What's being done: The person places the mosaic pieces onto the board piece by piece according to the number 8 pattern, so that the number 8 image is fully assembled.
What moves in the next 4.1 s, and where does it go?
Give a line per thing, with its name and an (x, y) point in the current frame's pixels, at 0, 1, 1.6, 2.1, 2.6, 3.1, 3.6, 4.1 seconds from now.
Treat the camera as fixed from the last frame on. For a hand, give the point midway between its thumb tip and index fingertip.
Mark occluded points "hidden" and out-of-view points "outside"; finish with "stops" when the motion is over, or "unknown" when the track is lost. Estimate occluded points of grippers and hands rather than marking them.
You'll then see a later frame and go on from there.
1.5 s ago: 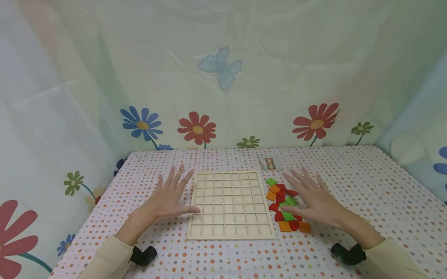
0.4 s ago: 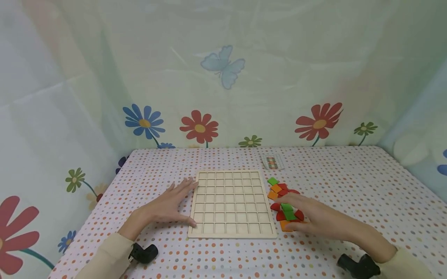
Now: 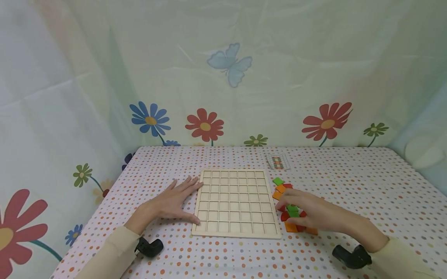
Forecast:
red quarter-circle mosaic piece: (284, 217) (284, 217) (285, 217) (277, 206) (240, 185) (225, 180) stops
right hand: (289, 220) (293, 221) (292, 222) (284, 207) (248, 185) (233, 180) stops

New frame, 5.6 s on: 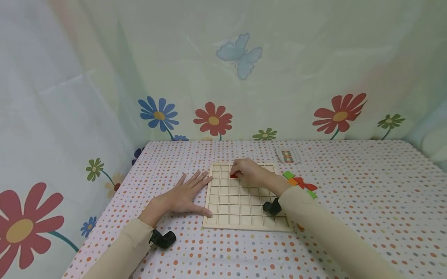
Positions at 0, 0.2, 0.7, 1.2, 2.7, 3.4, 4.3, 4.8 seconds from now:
orange square mosaic piece: (301, 227) (301, 227) (301, 227) (301, 223) (302, 221) (263, 184) (244, 174) (243, 175)
right hand: (242, 176) (248, 184) (291, 220) (307, 227) (307, 222) (270, 184) (253, 171) (251, 172)

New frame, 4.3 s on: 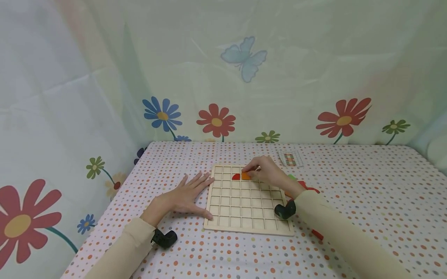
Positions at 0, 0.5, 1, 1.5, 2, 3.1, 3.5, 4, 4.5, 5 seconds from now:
red quarter-circle mosaic piece: (318, 235) (318, 235) (318, 235) (318, 235) (318, 235) (318, 235) (318, 235) (315, 229) (308, 227) (308, 228)
right hand: (255, 173) (253, 174) (253, 175) (252, 175) (252, 176) (280, 216) (305, 227) (320, 232) stops

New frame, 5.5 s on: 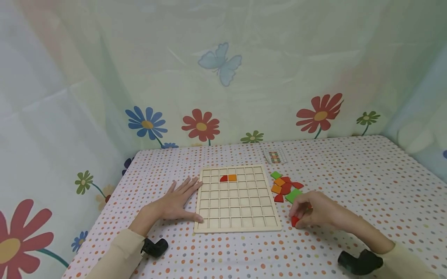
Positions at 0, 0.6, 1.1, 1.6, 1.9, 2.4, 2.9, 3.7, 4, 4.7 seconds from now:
red quarter-circle mosaic piece: (295, 221) (268, 187) (245, 176) (242, 176) stops
right hand: (304, 223) (276, 187) (253, 174) (249, 174) (249, 174) (248, 175) (249, 175) (264, 190) (289, 197) (298, 199)

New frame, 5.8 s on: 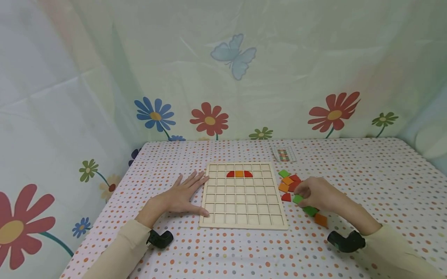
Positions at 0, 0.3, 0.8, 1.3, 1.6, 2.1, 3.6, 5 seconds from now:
green square mosaic piece: (298, 199) (298, 200) (282, 189) (237, 180) (232, 179) stops
right hand: (307, 201) (306, 201) (290, 189) (246, 179) (240, 178) (238, 179) (250, 184) (317, 208)

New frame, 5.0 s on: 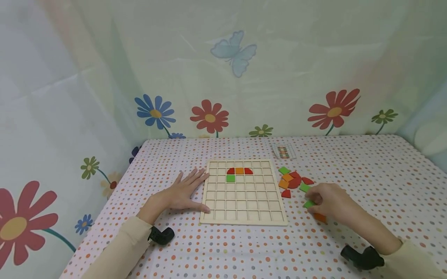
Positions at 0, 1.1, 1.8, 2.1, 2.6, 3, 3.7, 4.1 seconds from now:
green square mosaic piece: (309, 204) (308, 205) (291, 196) (264, 182) (249, 177) stops
right hand: (317, 205) (317, 206) (300, 197) (273, 182) (258, 174) stops

